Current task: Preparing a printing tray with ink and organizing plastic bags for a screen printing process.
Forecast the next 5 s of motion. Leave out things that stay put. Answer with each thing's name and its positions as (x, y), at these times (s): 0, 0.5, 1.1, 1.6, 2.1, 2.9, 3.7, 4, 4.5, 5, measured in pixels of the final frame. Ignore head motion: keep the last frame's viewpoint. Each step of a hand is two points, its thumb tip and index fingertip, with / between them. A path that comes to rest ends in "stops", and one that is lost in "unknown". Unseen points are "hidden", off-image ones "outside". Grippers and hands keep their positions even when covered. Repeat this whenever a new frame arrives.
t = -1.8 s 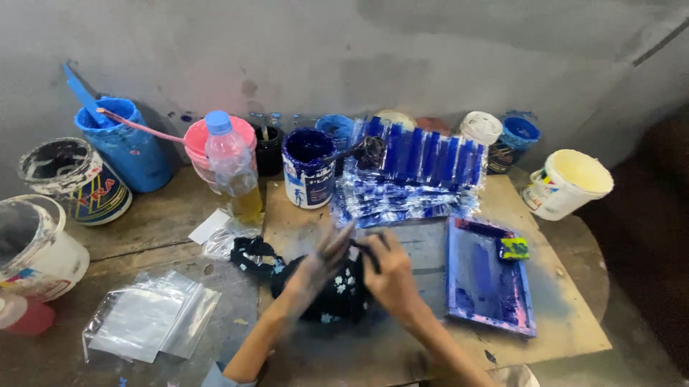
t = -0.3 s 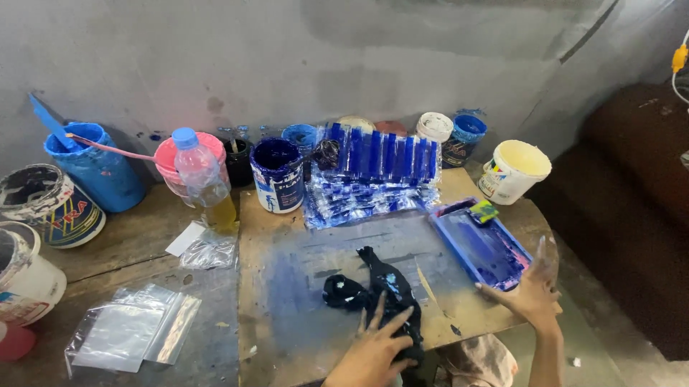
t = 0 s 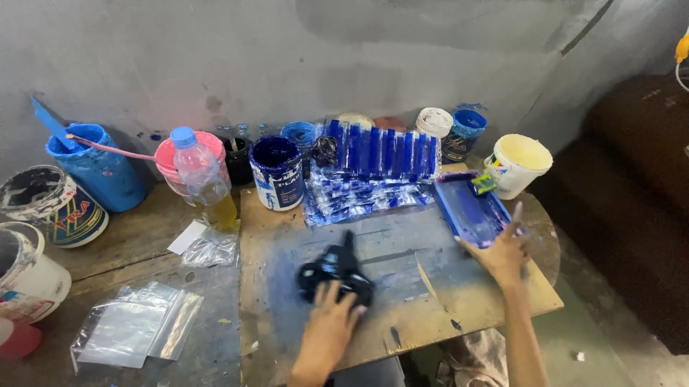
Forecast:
black floral cloth: (336, 277) (281, 274) (350, 297) (282, 297) (526, 287) (305, 302) (293, 281) (330, 326) (516, 276) (244, 349)
left hand: (361, 311)/(358, 302) (254, 331)/(238, 305) (240, 339)/(230, 312) (236, 342)/(223, 314) (243, 341)/(232, 316) (229, 353)/(219, 321) (229, 352)/(211, 322) (227, 356)/(208, 326) (175, 351)/(154, 332) (170, 354)/(164, 337)
right hand: (455, 244)/(521, 202) (284, 296)/(273, 264) (373, 314)/(349, 303) (286, 334)/(271, 310) (515, 294)/(518, 276) (308, 323)/(301, 312) (274, 312)/(255, 285) (348, 357)/(316, 343) (492, 302)/(489, 273) (262, 321)/(226, 321)

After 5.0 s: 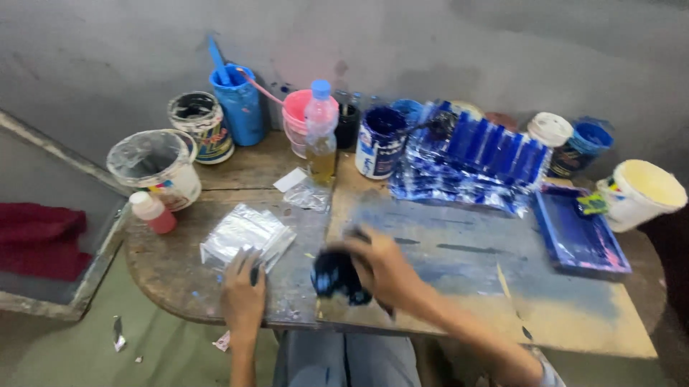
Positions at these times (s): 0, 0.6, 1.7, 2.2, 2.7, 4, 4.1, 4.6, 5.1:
black floral cloth: (340, 274) (295, 176) (299, 184) stops
clear plastic bag: hidden hidden (240, 228) (235, 200) (246, 204) (443, 244) (439, 249) stops
left hand: (260, 269)/(259, 253) (262, 267)/(262, 253) (253, 258)/(244, 254) (256, 242)/(247, 220) (274, 246)/(263, 234) (387, 242)/(387, 215) (394, 247)/(396, 222) (383, 235)/(375, 238) (382, 238)/(363, 240)
right hand: (355, 258)/(328, 247) (272, 204)/(260, 187) (247, 227)/(241, 223) (247, 201)/(243, 204) (260, 199)/(255, 201) (548, 214)/(512, 202) (552, 234)/(518, 217) (504, 242)/(524, 233) (511, 245)/(518, 241)

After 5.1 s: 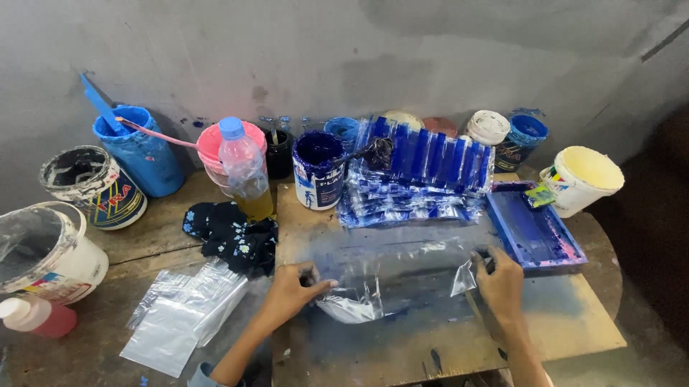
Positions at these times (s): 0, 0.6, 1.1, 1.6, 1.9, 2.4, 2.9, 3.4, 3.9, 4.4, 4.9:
clear plastic bag: (396, 279) (400, 278) (394, 278) (404, 276) (398, 275) (394, 275) (392, 272) (397, 275) (417, 275) (420, 278) (412, 277)
clear plastic bag: (361, 288) (228, 312) (179, 321) stops
left hand: (336, 283)/(314, 289) (145, 318)/(127, 318) (292, 296)/(287, 266) (352, 301)/(350, 266) (352, 302)/(350, 267) (350, 303)/(348, 267) (350, 304)/(348, 268) (350, 308)/(348, 267) (353, 309)/(355, 266) (350, 302)/(356, 278) (346, 295)/(349, 261)
right hand: (471, 256)/(477, 250) (479, 258)/(474, 243) (453, 260)/(458, 235) (475, 256)/(479, 228) (446, 265)/(447, 236) (438, 282)/(431, 257) (436, 271)/(437, 239) (459, 271)/(459, 243) (505, 244)/(501, 227) (565, 224)/(547, 198) (561, 229)/(557, 209)

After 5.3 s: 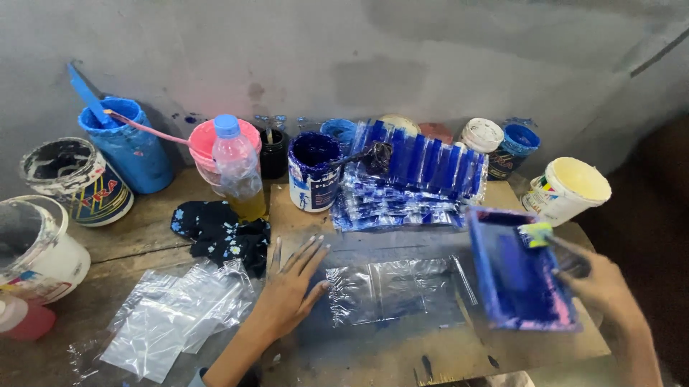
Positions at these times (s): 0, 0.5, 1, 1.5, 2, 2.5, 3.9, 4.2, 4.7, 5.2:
blue screen printing frame: (522, 269) (365, 304) (349, 303) stops
yellow-green squeegee: (535, 234) (535, 234) (535, 234) (535, 234) (535, 234) (346, 258) (326, 275) (328, 289) (340, 315) (347, 320)
left hand: (330, 282)/(327, 246) (312, 261)/(309, 238) (307, 262)/(296, 238) (306, 263)/(294, 240) (314, 273)/(300, 238) (316, 327)/(304, 247) stops
right hand: (548, 276)/(547, 238) (400, 295)/(393, 256) (382, 296)/(377, 257) (381, 296)/(375, 259) (378, 267)/(382, 247) (369, 262)/(370, 246) (357, 279)/(344, 268) (358, 294)/(348, 283) (366, 334)/(354, 312) (375, 327)/(363, 308)

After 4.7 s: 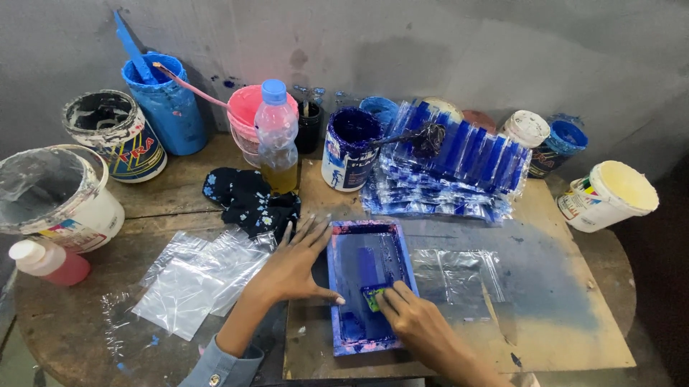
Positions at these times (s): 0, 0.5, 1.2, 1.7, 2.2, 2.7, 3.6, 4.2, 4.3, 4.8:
yellow-green squeegee: (375, 298) (381, 302) (382, 295) (373, 283) (368, 253) (364, 229) (395, 234) (400, 232) stops
left hand: (342, 305)/(333, 223) (341, 305)/(333, 223) (342, 305)/(334, 222) (343, 305)/(334, 224) (344, 307)/(333, 226) (344, 305)/(333, 227) (336, 245)/(321, 228) (350, 252)/(324, 248) (349, 251)/(323, 254) (342, 245)/(324, 238)
right hand: (387, 319)/(378, 296) (399, 313)/(388, 293) (382, 299)/(383, 282) (377, 285)/(376, 270) (374, 253)/(371, 241) (370, 230)/(368, 220) (393, 233)/(395, 216) (408, 214)/(409, 206) (404, 215)/(409, 206) (401, 215)/(407, 207)

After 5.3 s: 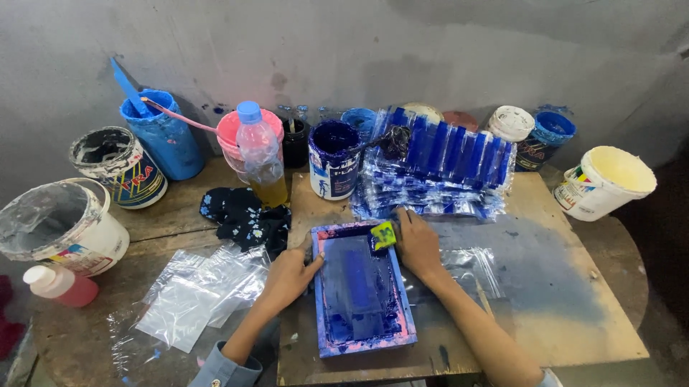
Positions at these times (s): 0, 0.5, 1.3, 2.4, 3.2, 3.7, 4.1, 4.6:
blue screen printing frame: (362, 288) (363, 288) (358, 283) (298, 263) (357, 285) stops
left hand: (327, 255)/(313, 240) (325, 253)/(312, 239) (320, 253)/(309, 238) (265, 233)/(258, 218) (320, 249)/(310, 232) stops
right hand: (390, 222)/(396, 210) (393, 227)/(396, 211) (393, 226)/(395, 214) (376, 250)/(369, 230) (395, 208)/(393, 243) stops

